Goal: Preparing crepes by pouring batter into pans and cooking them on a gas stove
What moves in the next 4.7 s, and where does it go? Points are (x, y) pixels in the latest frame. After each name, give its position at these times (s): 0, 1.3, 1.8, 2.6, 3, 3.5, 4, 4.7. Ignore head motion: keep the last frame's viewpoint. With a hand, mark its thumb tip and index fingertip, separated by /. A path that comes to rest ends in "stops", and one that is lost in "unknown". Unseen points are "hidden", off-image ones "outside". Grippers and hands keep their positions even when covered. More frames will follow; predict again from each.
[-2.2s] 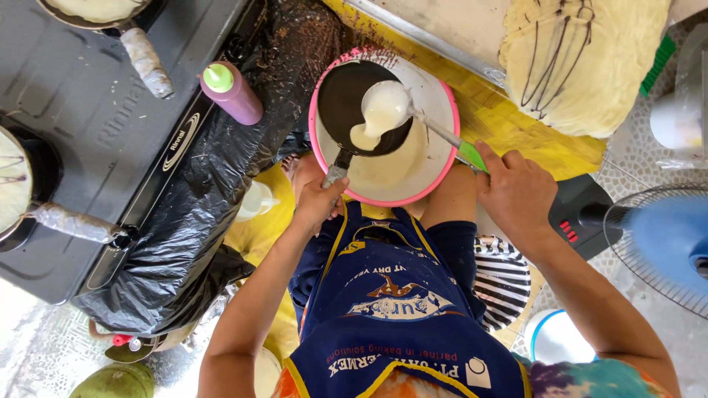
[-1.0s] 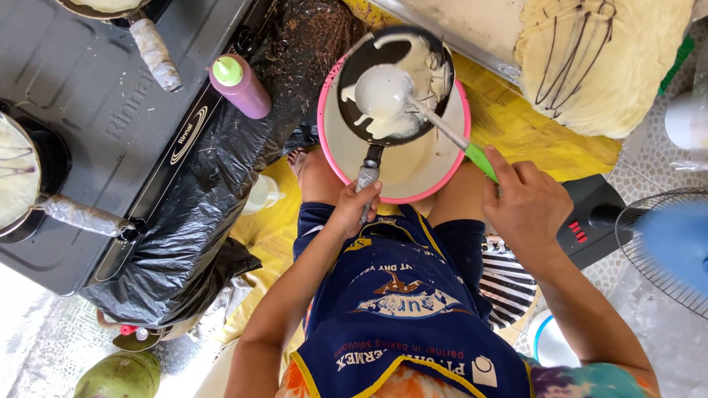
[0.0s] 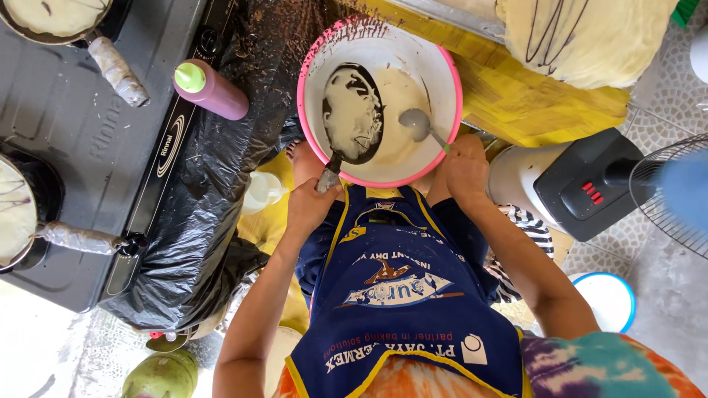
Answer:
small black frying pan with wrapped handle: (353, 114) (393, 104) (397, 76) (357, 74) (337, 101) (367, 110) (366, 98) (393, 102)
metal ladle with green handle: (434, 135) (383, 89) (362, 105) (442, 108) (431, 130) (437, 91) (456, 82) (434, 147)
left hand: (341, 187)/(326, 191) (379, 202)/(373, 202) (378, 190)/(371, 188) (343, 162)/(332, 169) (328, 178)/(318, 190) (351, 181)/(343, 197) (349, 179)/(337, 191) (333, 171)/(322, 170)
right hand: (455, 157)/(454, 146) (468, 139)/(464, 111) (474, 154)/(465, 133) (494, 167)/(504, 143) (450, 147)/(454, 155) (468, 152)/(473, 128) (486, 144)/(495, 123) (454, 169)/(455, 174)

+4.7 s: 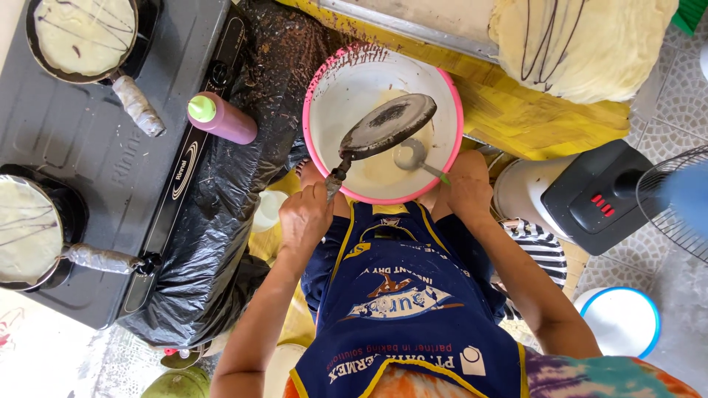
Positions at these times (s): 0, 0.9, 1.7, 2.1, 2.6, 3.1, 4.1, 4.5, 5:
small black frying pan with wrapped handle: (387, 125) (376, 138) (392, 143) (384, 137) (299, 115) (26, 201) (46, 62) (88, 23) (93, 33)
small black frying pan with wrapped handle: (83, 35) (83, 35) (83, 35) (83, 35) (83, 35) (83, 35) outside (330, 14) outside
purple squeeze bottle with green cap: (223, 118) (219, 109) (431, 146) (461, 175) (412, 90) (220, 136) stops
thin crepe with chocolate stripes: (83, 33) (83, 33) (83, 33) (83, 33) (83, 33) (83, 33) outside (318, 6) outside
left hand: (332, 192)/(321, 192) (363, 213)/(363, 220) (375, 216)/(373, 226) (367, 213)/(370, 216) (310, 218)/(310, 225) (159, 286)/(174, 280) (117, 127)/(135, 135) (143, 96)/(160, 107) (118, 127)/(129, 153)
right hand: (455, 184)/(456, 190) (204, 139)/(223, 89) (422, 166)/(425, 126) (438, 188)/(453, 160) (387, 99)/(416, 46) (206, 165)/(216, 105) (191, 57)/(181, 61) (394, 123)/(401, 132) (587, 17)/(596, 0)

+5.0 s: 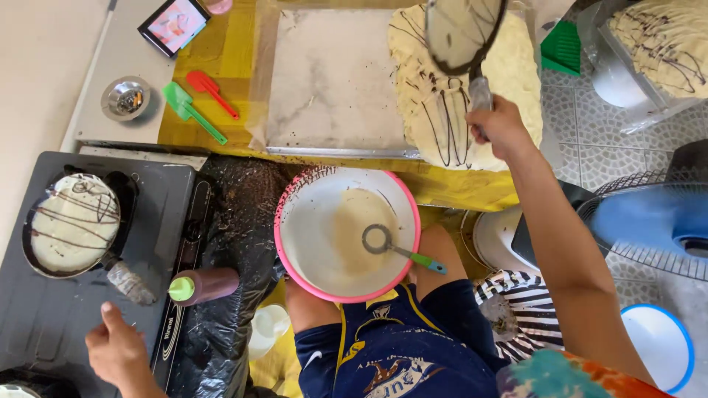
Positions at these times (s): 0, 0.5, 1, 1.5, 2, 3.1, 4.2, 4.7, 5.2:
small black frying pan with wrapped handle: (465, 29) (434, 9) (239, 124) (243, 209) (253, 208) outside (334, 248) outside (197, 322)
purple squeeze bottle with green cap: (206, 285) (206, 285) (206, 285) (206, 285) (206, 285) (195, 282) (402, 273) (208, 280) (202, 286)
thin crepe with chocolate stripes: (459, 28) (427, 44) (427, 44) (418, 31) outside hidden hidden hidden hidden
left hand: (107, 305)/(119, 324) (176, 361)/(173, 375) (344, 200)/(332, 193) (314, 285)/(306, 277) (316, 285)/(310, 275) outside (346, 331)/(348, 341) outside outside
right hand: (469, 118)/(471, 105) (478, 76)/(489, 34) (336, 167)/(321, 206) (406, 57)/(406, 40) outside (202, 308)/(202, 254) (395, 278)/(384, 240) (214, 304)/(210, 260) (382, 250)/(383, 235)

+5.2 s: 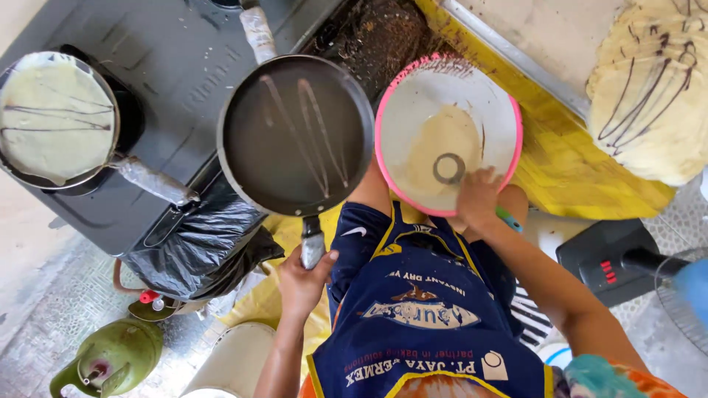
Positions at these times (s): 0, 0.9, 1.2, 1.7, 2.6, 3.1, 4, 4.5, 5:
small black frying pan with wrapped handle: (295, 135) (429, 136) (447, 135) (432, 113) (469, 147) (489, 138) (455, 140) (464, 148) (466, 129)
metal ladle with green handle: (470, 190) (506, 177) (507, 169) (517, 120) (509, 134) (538, 131) (516, 179) (477, 195) hidden
purple squeeze bottle with green cap: (321, 104) (302, 108) stops
left hand: (334, 252)/(322, 261) (377, 197)/(353, 198) (403, 184)/(389, 200) (399, 170)/(396, 172) (431, 180)/(421, 199) (429, 205)/(414, 215) (397, 196)/(392, 193) (382, 192)/(385, 195) (378, 181)/(368, 185)
right hand: (462, 185)/(468, 172) (551, 208)/(547, 195) (566, 212)/(565, 191) (580, 180)/(571, 151) (561, 194)/(559, 168) (574, 199)/(587, 173) (546, 214)/(548, 192) (506, 214)/(509, 207) (213, 194)/(221, 162)

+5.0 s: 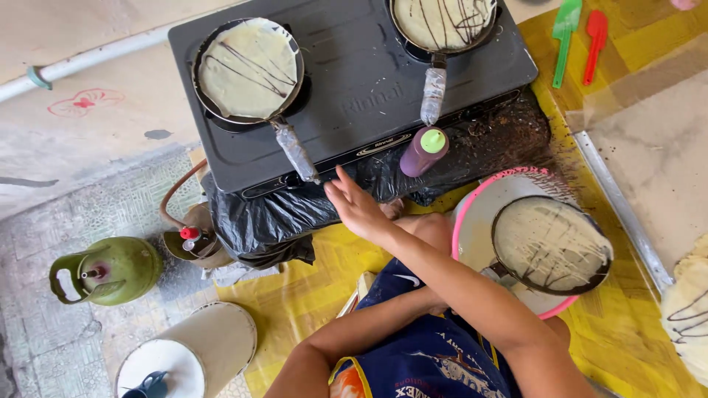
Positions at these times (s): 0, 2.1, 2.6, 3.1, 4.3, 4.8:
small black frying pan with wrapped handle: (551, 245) (269, 82) stops
small black frying pan with wrapped handle: (248, 71) outside outside (673, 101) outside outside
thin crepe with chocolate stripes: (248, 71) (248, 71) (248, 71) (248, 71) outside outside
left hand: (446, 246)/(433, 245) (308, 230)/(315, 252) (502, 285)/(491, 287) (692, 240)/(663, 231) outside outside
right hand: (331, 186)/(342, 165) outside outside outside/(651, 238) outside outside

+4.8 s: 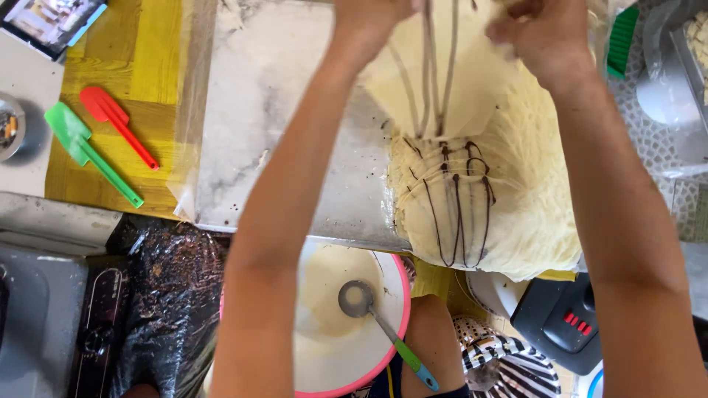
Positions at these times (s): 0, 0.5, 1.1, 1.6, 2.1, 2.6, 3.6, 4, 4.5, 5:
small black frying pan with wrapped handle: (305, 60) (245, 110) outside (273, 385) outside outside (233, 393) (253, 363) (271, 359) (211, 390)
metal ladle with green handle: (384, 326) (384, 326) (384, 326) (384, 326) (384, 326) (383, 318) (383, 301) (382, 334) outside outside
left hand: (418, 5)/outside (282, 255)/(279, 264) outside outside outside outside outside outside outside outside
right hand: (488, 27)/(511, 9) (437, 152)/(453, 117) outside/(91, 396) outside outside outside/(154, 375) (412, 318)/(414, 312) (433, 354)/(435, 346) outside outside

